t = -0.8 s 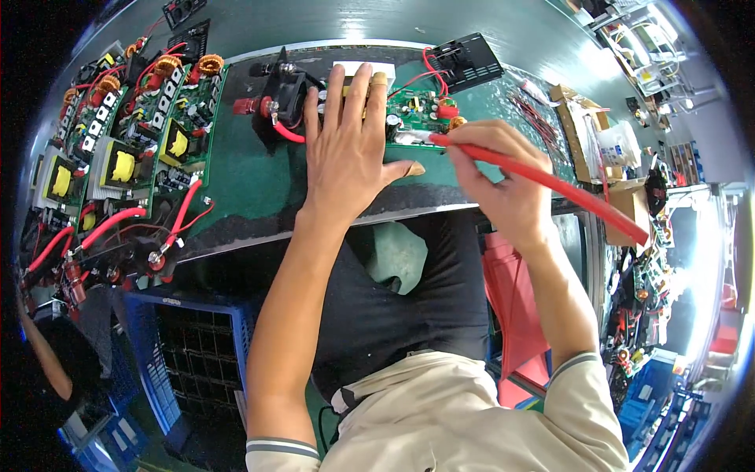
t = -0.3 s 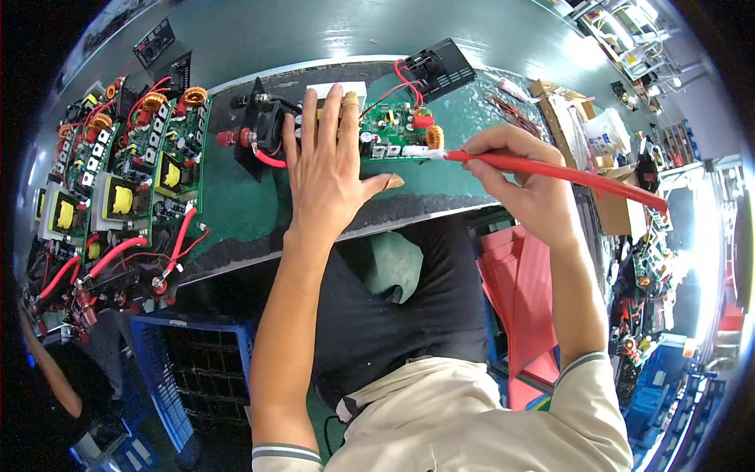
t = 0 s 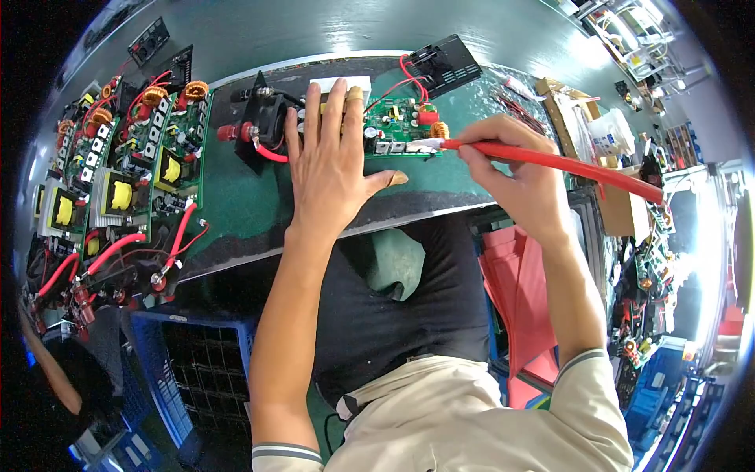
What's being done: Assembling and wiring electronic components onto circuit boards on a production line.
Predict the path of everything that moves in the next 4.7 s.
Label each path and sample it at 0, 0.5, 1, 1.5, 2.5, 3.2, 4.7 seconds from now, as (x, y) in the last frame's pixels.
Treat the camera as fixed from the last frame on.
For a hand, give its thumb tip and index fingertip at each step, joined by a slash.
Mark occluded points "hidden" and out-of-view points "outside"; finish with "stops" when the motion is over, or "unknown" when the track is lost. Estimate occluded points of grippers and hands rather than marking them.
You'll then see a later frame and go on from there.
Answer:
red-handled brush: (545, 160) (607, 194) (554, 167) (571, 161) stops
green circuit board assembly with black end panels: (368, 125) (350, 127) outside (174, 27) stops
green circuit board assembly with black end panels: (94, 99) (94, 99) (94, 99) (74, 105) hidden (579, 60) (418, 172)
left hand: (396, 176)/(356, 90) (270, 136)/(230, 76) outside (118, 70)/(111, 53) unknown
right hand: (467, 154)/(465, 142) (589, 159)/(597, 145) (572, 159)/(572, 137) (340, 171)/(341, 123) unknown

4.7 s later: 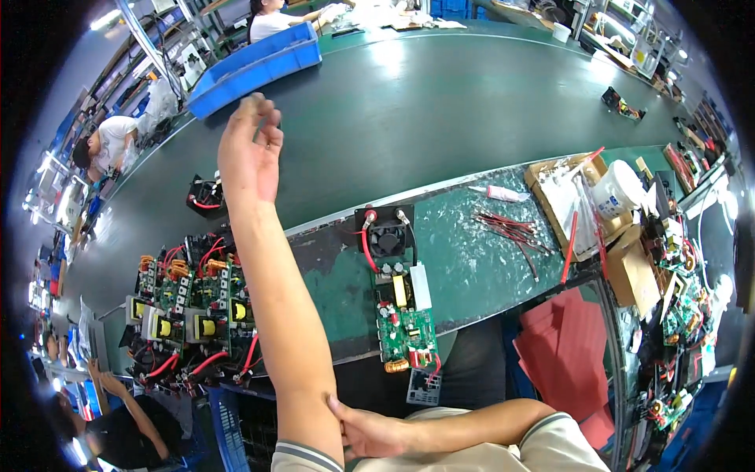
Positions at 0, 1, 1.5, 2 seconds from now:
left hand: (246, 101)/(258, 99) (397, 258)/(397, 249) (404, 263)/(401, 254) (386, 254)/(382, 228)
right hand: (329, 395)/(303, 425) (421, 250)/(416, 248) (422, 261)/(413, 259) (424, 252)/(420, 246)

